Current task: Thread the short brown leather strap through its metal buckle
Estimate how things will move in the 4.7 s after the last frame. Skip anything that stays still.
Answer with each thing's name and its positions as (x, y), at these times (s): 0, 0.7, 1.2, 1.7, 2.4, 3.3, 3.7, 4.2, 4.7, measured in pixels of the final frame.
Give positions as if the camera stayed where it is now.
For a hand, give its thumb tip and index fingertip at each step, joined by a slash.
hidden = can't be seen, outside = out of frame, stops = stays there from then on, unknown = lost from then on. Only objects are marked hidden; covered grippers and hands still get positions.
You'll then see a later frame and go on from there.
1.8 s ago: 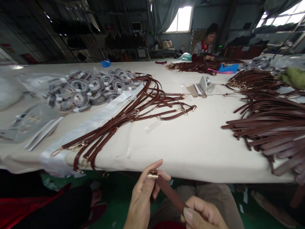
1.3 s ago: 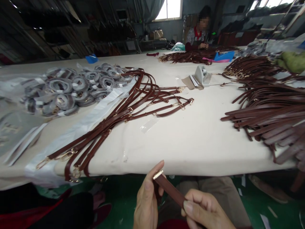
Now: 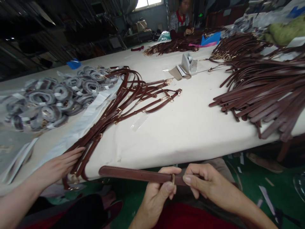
brown leather strap: (152, 176) (195, 152) (196, 153) (199, 152) (199, 155) (181, 180) (195, 173) (194, 181) (191, 185)
gold metal buckle with leather tab: (173, 179) (179, 175) (184, 174) (184, 174) (184, 175) (184, 179) (184, 181) (183, 183) hidden
left hand: (168, 181)/(175, 173) (189, 179)/(188, 169) (182, 171)/(185, 167) (184, 169)/(185, 168) (186, 172)/(184, 169) (188, 181)/(190, 186) (189, 185)/(191, 181) (189, 189)/(192, 181) (191, 193)/(196, 187)
right hand: (184, 178)/(194, 194) (190, 157)/(190, 168) (192, 155)/(192, 165) (193, 157)/(190, 166) (194, 163)/(190, 171) (186, 186)/(173, 175) (204, 172)/(215, 185) (203, 179)/(217, 189) (196, 179)/(204, 192)

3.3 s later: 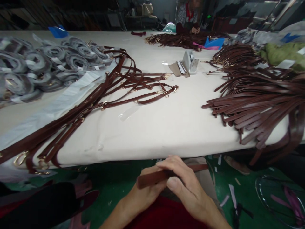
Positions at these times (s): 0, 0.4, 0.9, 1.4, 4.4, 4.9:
brown leather strap: (163, 176) (178, 170) (176, 177) (172, 181) hidden hidden
left hand: (170, 177)/(171, 182) (170, 181)/(173, 177) (170, 184)/(173, 177) (171, 188)/(176, 183) unknown
right hand: (168, 182)/(156, 170) (188, 169)/(196, 182) (184, 176)/(196, 186) (178, 176)/(183, 188) unknown

